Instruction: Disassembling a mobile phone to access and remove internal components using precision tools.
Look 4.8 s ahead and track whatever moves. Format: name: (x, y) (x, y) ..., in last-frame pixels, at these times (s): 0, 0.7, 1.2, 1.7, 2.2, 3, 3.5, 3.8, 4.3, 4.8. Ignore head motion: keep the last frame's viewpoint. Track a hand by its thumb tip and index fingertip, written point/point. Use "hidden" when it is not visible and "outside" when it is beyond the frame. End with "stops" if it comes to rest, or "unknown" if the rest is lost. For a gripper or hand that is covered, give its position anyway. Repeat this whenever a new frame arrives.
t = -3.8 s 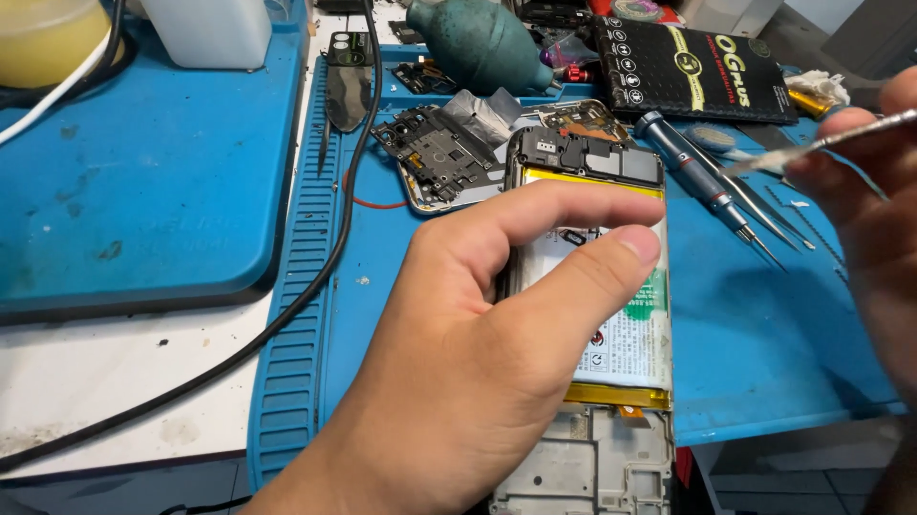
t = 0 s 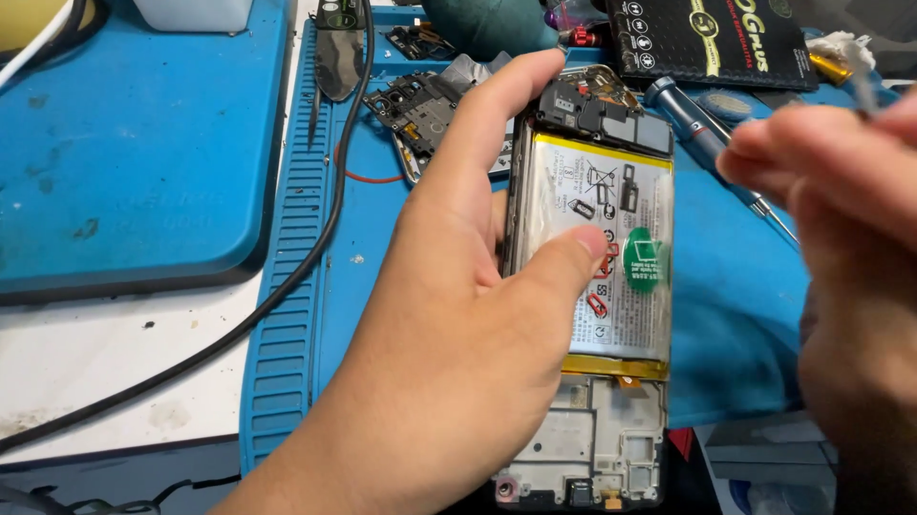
opened phone frame with white battery: (587, 293) (591, 295) (587, 304) (564, 332) (551, 312) (555, 320) (557, 322) (556, 323) (561, 326) (558, 333)
flat metal pry tool: (865, 93) (811, 215) (860, 122) hidden hidden (814, 154) stops
gray precision screwdriver with red rings: (709, 143) (709, 143) (709, 143) (709, 143) (704, 148) (906, 38) hidden hidden hidden (854, 117)
black phone speaker module: (608, 122) (617, 116) (608, 127) (611, 170) (578, 138) (585, 133) (589, 133) (588, 138) (595, 146) (583, 159)
left hand: (599, 229)/(571, 52) (603, 248)/(581, 50) (597, 248)/(552, 69) (561, 267)/(589, 110) (555, 245)/(531, 73) (564, 244)/(533, 68) (566, 246)/(539, 64) (569, 245)/(545, 69) (576, 254)/(563, 82) (574, 255)/(553, 96)
right hand: (852, 189)/(782, 130) (645, 160)/(680, 63) (859, 114)/(876, 125) unknown

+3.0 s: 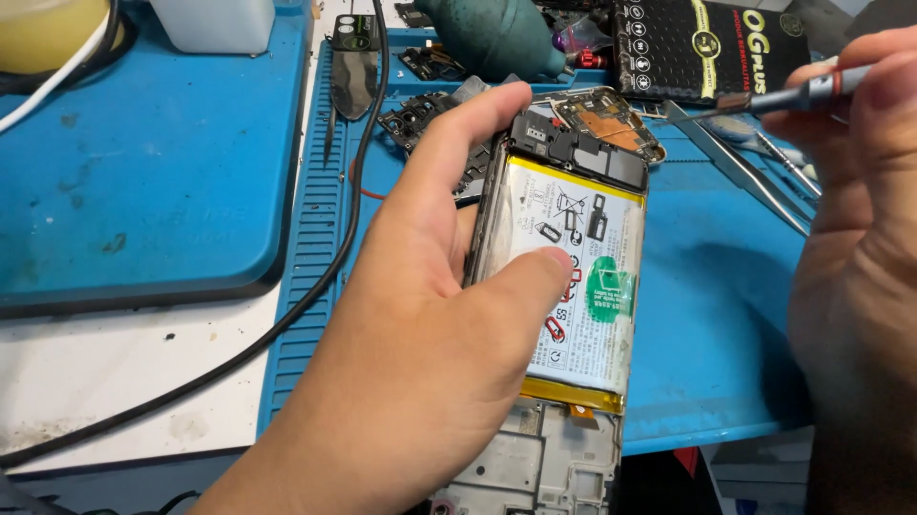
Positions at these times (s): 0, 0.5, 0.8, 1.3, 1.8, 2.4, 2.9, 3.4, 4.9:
gray precision screwdriver with red rings: (853, 82) (846, 141) (826, 150) (840, 162) (802, 146) (788, 141) (783, 150) (777, 157) (851, 138)
black phone speaker module: (580, 153) (584, 153) (583, 158) (590, 165) (579, 177) (568, 191) (562, 181) (556, 178) (568, 184)
left hand: (560, 256)/(531, 91) (562, 258)/(537, 88) (564, 258)/(543, 93) (571, 266)/(560, 105) (570, 267)/(551, 117) (554, 272)/(533, 134) (550, 266)/(526, 126) (545, 261)/(520, 127) (548, 272)/(516, 123)
right hand: (892, 83)/(846, 64) (891, 109)/(831, 90) (836, 117)/(817, 106) (854, 147)/(852, 74) (826, 124)/(810, 104) (835, 141)/(822, 85) (802, 134)/(830, 79) (817, 145)/(769, 81) (896, 111)/(886, 85)

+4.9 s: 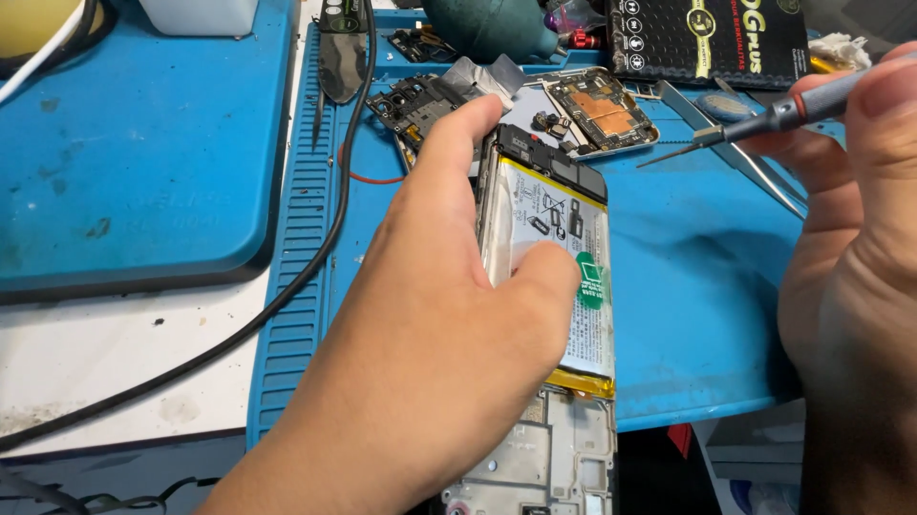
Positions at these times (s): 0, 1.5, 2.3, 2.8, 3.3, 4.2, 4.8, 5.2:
opened phone frame with white battery: (545, 322) (550, 340) (575, 353) (556, 338) (555, 338) (547, 337) (559, 333) (561, 314)
gray precision screwdriver with red rings: (831, 97) (719, 62) (719, 67) (714, 65) (717, 63) (738, 186) hidden hidden
black phone speaker module: (553, 162) (572, 192) (623, 222) (615, 214) (616, 214) (603, 214) (595, 192) (649, 208)
left hand: (533, 250)/(501, 101) (553, 263)/(523, 198) (570, 225)/(542, 220) (564, 231)/(537, 219) (545, 214)/(534, 218) (507, 211)/(502, 224) (608, 412)/(537, 259) (582, 381)/(533, 208)
right hand: (886, 80)/(877, 55) (709, 51)/(735, 30) (724, 60)/(745, 33) (732, 64)/(756, 20) (743, 60)/(757, 23) (727, 210)/(727, 158) (596, 199)/(597, 177) (627, 173)/(610, 136)

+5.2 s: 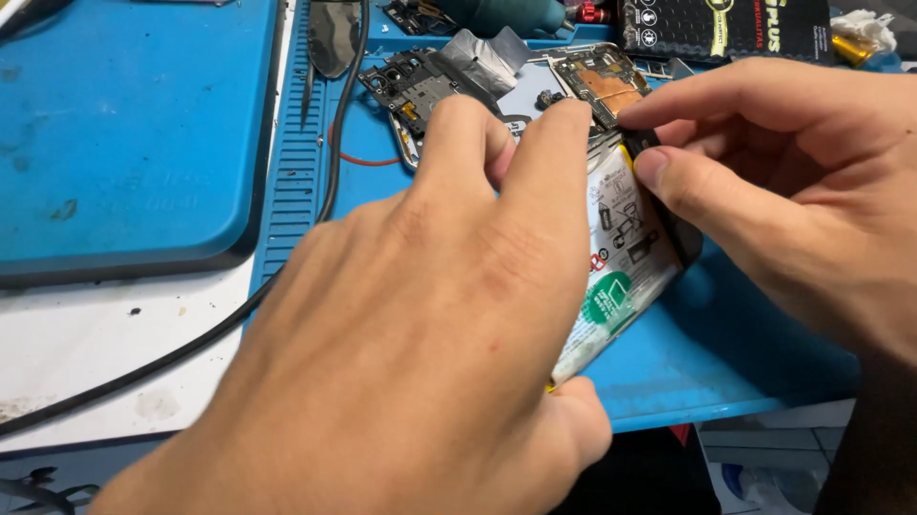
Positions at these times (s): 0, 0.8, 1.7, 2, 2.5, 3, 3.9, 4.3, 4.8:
opened phone frame with white battery: (566, 308) (549, 280) (564, 275) (569, 287) (564, 304) (567, 305) (582, 305) stops
black phone speaker module: (668, 193) (730, 202) hidden hidden hidden hidden (731, 259) stops
left hand: (587, 380)/(537, 192) (589, 342)/(552, 200) (608, 266)/(629, 186) (614, 283)/(606, 168) (603, 301)/(635, 254) (610, 299)/(637, 226) (628, 324)/(649, 254) (620, 322)/(642, 244) (610, 314)/(636, 225)
right hand: (641, 155)/(623, 114) (696, 149)/(719, 104) (727, 155)/(699, 101) (719, 147)/(714, 116) (683, 153)/(678, 159) (695, 142)/(703, 143) (635, 169)/(657, 142) (628, 171)/(661, 129) (668, 144)/(681, 114)

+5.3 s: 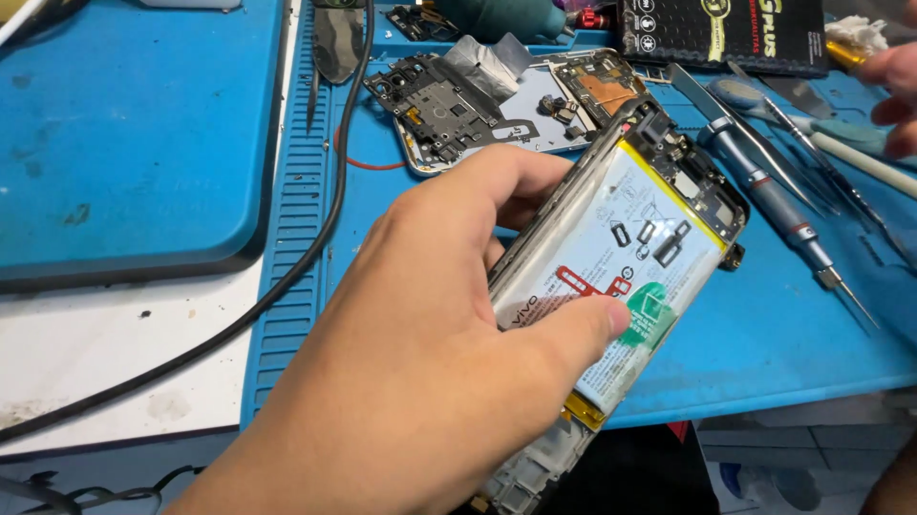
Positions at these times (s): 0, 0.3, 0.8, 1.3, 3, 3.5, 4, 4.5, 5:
opened phone frame with white battery: (585, 308) (583, 307) (582, 299) (565, 281) (514, 305) (499, 316) (532, 309) (539, 314) (547, 321)
metal tweezers: (752, 142) (749, 134) (887, 109) hidden hidden hidden hidden hidden hidden
left hand: (614, 304)/(599, 218) (616, 305)/(603, 213) (616, 292)/(588, 195) (601, 270)/(564, 154) (588, 258)/(647, 199) (568, 251)/(626, 192) (594, 262)/(639, 141) (599, 273)/(607, 113) (607, 280)/(610, 72)
right hand: (850, 90)/(851, 53) (740, 156)/(759, 115) (879, 110)/(872, 62) (820, 86)/(814, 38) unknown

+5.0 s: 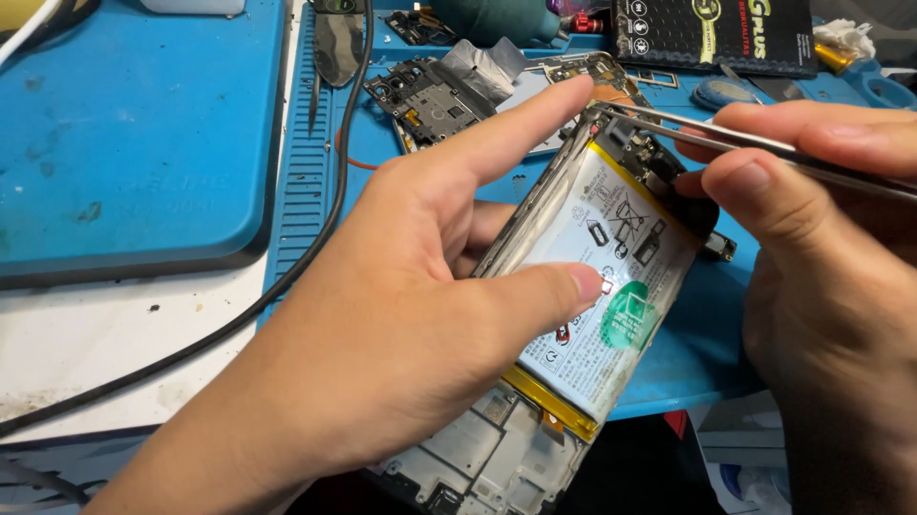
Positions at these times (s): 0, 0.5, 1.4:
opened phone frame with white battery: (540, 315) (536, 316) (555, 301)
metal tweezers: (795, 157) (811, 126) hidden
left hand: (597, 275)/(601, 77) (592, 276)/(601, 95) (589, 269)/(604, 139)
right hand: (734, 170)/(827, 129) (801, 132)/(827, 87) outside/(870, 63)

